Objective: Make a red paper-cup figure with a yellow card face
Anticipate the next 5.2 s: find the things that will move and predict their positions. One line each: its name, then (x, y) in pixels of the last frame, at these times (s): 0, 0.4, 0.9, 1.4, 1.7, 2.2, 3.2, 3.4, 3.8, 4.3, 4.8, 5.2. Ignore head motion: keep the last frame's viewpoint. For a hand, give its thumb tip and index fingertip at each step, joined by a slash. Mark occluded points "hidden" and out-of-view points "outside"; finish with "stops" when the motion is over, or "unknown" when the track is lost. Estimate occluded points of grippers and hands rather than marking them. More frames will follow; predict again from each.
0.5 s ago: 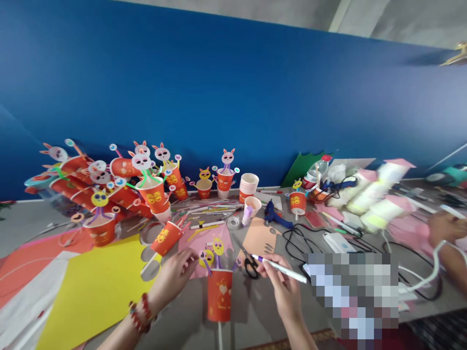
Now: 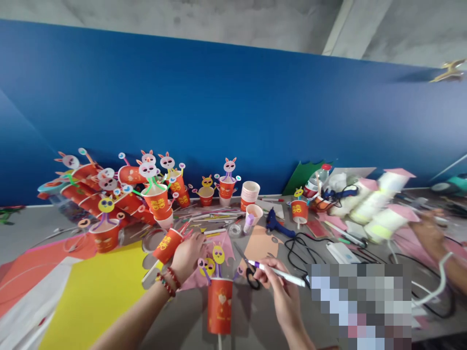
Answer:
white marker with purple band: (279, 273) (258, 260) (254, 261) (249, 264) (254, 269) (211, 232) stops
clear marker cap: hidden (217, 252) (221, 263) (224, 273) (228, 278) hidden hidden hidden hidden hidden hidden hidden
red cup figure with yellow face and purple arms: (220, 301) (220, 301) (220, 301) (220, 301) (220, 301) (220, 301) (218, 304) (214, 282) (230, 266) (331, 227) (310, 227) (310, 227)
left hand: (206, 244)/(208, 244) (212, 251)/(214, 250) (219, 264)/(222, 266) (226, 271)/(228, 276) (229, 276)/(230, 283) (200, 223)/(203, 225) (211, 307)/(214, 276) (208, 288)/(208, 267) (210, 291)/(208, 259) (218, 297)/(225, 281) (220, 297)/(226, 290) (211, 285)/(217, 285)
right hand: (265, 265)/(261, 268) (247, 255)/(241, 258) (243, 255)/(239, 266) (242, 255)/(235, 270) (247, 258)/(237, 275) (240, 253)/(234, 251) (232, 287)/(228, 282) (239, 290)/(238, 281) (245, 302)/(241, 314) (327, 249)/(325, 252) (289, 246)/(288, 247) (242, 271)/(239, 274)

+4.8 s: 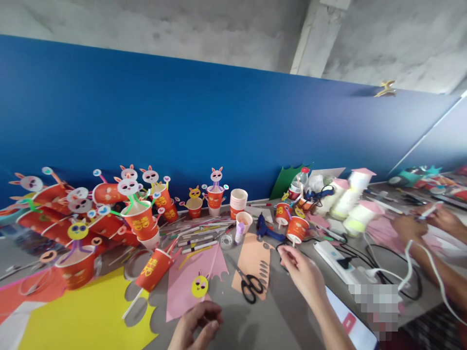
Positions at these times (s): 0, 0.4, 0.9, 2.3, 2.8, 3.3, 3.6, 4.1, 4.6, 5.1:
yellow card face with ears: (200, 286) (200, 286) (200, 286) (200, 286) (200, 286) (201, 282) (194, 279) (205, 271) (206, 278) (196, 273)
left hand: (215, 321)/(221, 311) (204, 309)/(210, 307) (193, 311)/(198, 306) (197, 298)/(195, 271) (197, 294)/(199, 272) (197, 290)/(201, 283) (190, 282)/(192, 283) (199, 276)/(198, 281) (200, 283)/(198, 286) (191, 279)/(189, 283)
right hand: (280, 252)/(279, 252) (236, 285)/(234, 290) (216, 296)/(215, 300) (217, 278)/(211, 266) (217, 285)/(207, 272) (215, 285)/(209, 279) (216, 282)/(212, 274) (214, 278)/(216, 285) (214, 279)/(219, 288) (233, 255)/(233, 261)

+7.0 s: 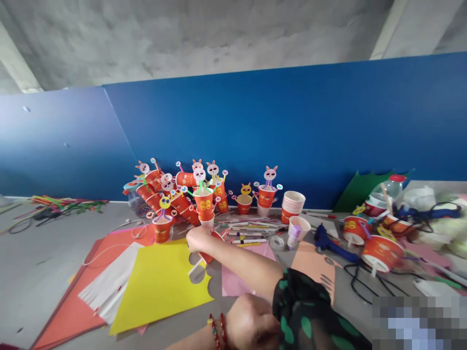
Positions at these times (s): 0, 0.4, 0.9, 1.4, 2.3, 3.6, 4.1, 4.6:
yellow card face with ears: hidden (284, 310) (264, 285) stops
white tape roll: hidden (183, 232) (283, 271) (278, 278) (274, 279) (259, 262) (256, 263) (246, 255)
left hand: (283, 340)/(281, 339) (268, 314)/(274, 312) (252, 282)/(251, 287) (266, 273)/(269, 288) (261, 276)/(262, 292) (261, 278)/(267, 278) (257, 277)/(264, 281) (246, 265)/(250, 268)
right hand: (191, 248)/(194, 244) (196, 243)/(194, 241) (291, 263)/(292, 274) (291, 279)/(280, 281) (282, 280)/(273, 268) (278, 277)/(277, 278) (273, 278)/(273, 283) (285, 266)/(284, 267)

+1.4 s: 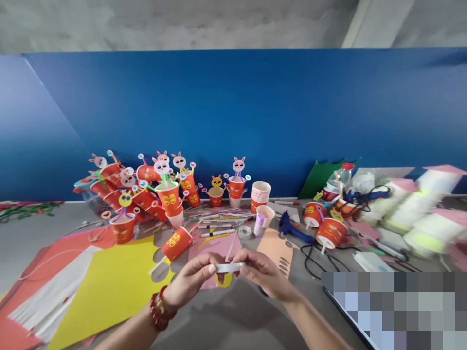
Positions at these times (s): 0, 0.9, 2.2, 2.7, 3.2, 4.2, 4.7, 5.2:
yellow card face with ears: (225, 279) (225, 279) (225, 279) (225, 279) (225, 279) (220, 259) stops
white tape roll: (229, 267) (228, 268) (217, 252) (214, 253) (208, 246) (202, 248) stops
small strip of white tape: hidden hidden hidden hidden (242, 250) (240, 255) (225, 264) (225, 264)
left hand: (217, 264)/(221, 278) (214, 267)/(217, 282) (219, 268)/(224, 268) (215, 267)/(222, 271) (208, 256)/(212, 259) (217, 258)/(213, 263) (220, 262)/(216, 262) (222, 265)/(218, 265)
right hand: (241, 267)/(234, 269) (236, 268)/(230, 257) (233, 265)/(233, 266) (229, 267)/(228, 272) (242, 254)/(242, 255) (241, 256)/(241, 258) (229, 262)/(230, 268) (230, 262)/(229, 267)

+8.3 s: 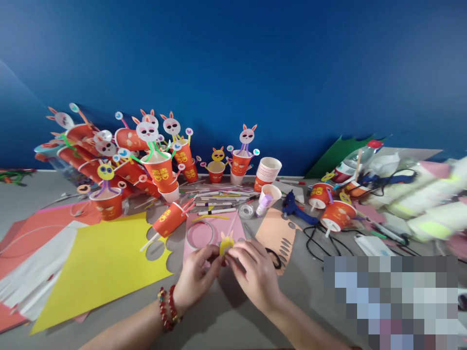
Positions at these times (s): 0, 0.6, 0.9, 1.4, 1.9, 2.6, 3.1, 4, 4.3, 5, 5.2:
yellow card face with ears: (226, 247) (227, 248) (227, 248) (227, 248) (226, 247) (226, 248) (225, 251) (224, 255) stops

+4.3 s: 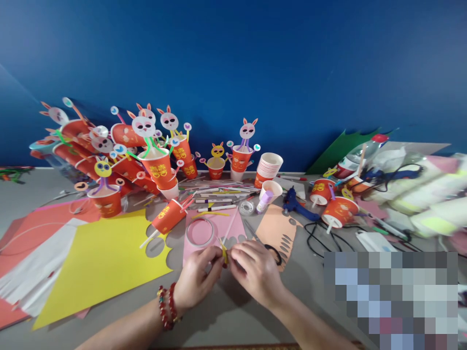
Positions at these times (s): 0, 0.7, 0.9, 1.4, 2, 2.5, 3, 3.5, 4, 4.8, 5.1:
yellow card face with ears: (225, 255) (225, 254) (225, 254) (229, 250) (225, 242) (226, 247) (221, 237) (228, 258) (228, 250) (236, 240) (236, 244)
left hand: (221, 259)/(223, 267) (222, 257)/(222, 268) (222, 256)/(222, 268) (222, 256)/(222, 267) (217, 244)/(218, 255) (221, 245)/(218, 256) (214, 239)/(215, 251) (224, 253)/(226, 266) (214, 240)/(216, 248) (197, 224)/(195, 217) (180, 223)/(174, 202)
right hand: (233, 254)/(230, 261) (233, 255)/(229, 260) (234, 255)/(229, 258) (239, 253)/(234, 259) (247, 238)/(245, 242) (238, 252)/(241, 262) (243, 241)/(240, 236) (233, 253)/(231, 252) (237, 249)/(240, 252) (246, 240)/(248, 248) (246, 243)/(247, 250)

